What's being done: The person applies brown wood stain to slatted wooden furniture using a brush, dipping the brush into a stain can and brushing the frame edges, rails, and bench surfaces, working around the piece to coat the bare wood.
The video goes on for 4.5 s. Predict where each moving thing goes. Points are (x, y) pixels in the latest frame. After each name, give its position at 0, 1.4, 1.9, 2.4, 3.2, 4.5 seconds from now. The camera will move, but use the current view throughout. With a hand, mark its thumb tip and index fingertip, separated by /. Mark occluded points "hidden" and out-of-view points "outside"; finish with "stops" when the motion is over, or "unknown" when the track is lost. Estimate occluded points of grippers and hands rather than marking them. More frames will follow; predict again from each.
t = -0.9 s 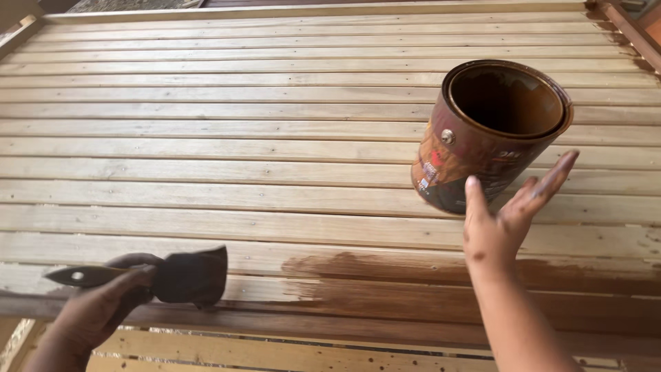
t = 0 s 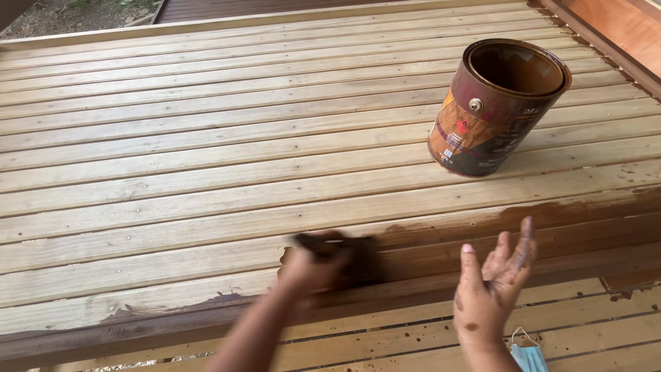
wide dark paintbrush: (339, 254) (54, 312) (306, 270) (312, 267) (401, 258) (143, 294)
left hand: (349, 257)/(347, 243) (75, 315)/(90, 285) (313, 271)/(315, 261) (324, 271)/(317, 262) (409, 279)/(422, 270) (153, 293)/(156, 280)
right hand: (465, 253)/(527, 225) (430, 256)/(460, 224) (465, 259)/(502, 230) (470, 246)/(504, 217) (540, 259)/(586, 236) (480, 262)/(515, 235)

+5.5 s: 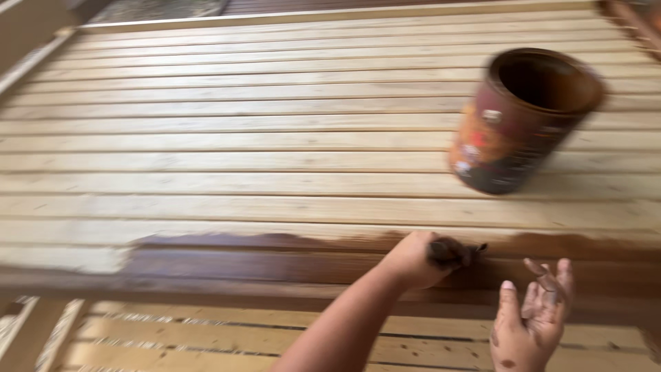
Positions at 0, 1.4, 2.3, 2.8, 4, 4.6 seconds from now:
wide dark paintbrush: (454, 253) (334, 249) (33, 254) (214, 257) (509, 262) (172, 255)
left hand: (456, 267)/(463, 262) (337, 264)/(343, 249) (40, 255)/(58, 247) (222, 262)/(229, 256) (523, 278)/(520, 271) (174, 263)/(183, 250)
right hand: (506, 289)/(534, 269) (376, 259)/(398, 233) (292, 257)/(303, 236) (329, 279)/(340, 261) (496, 340)/(533, 326) (247, 254)/(254, 235)

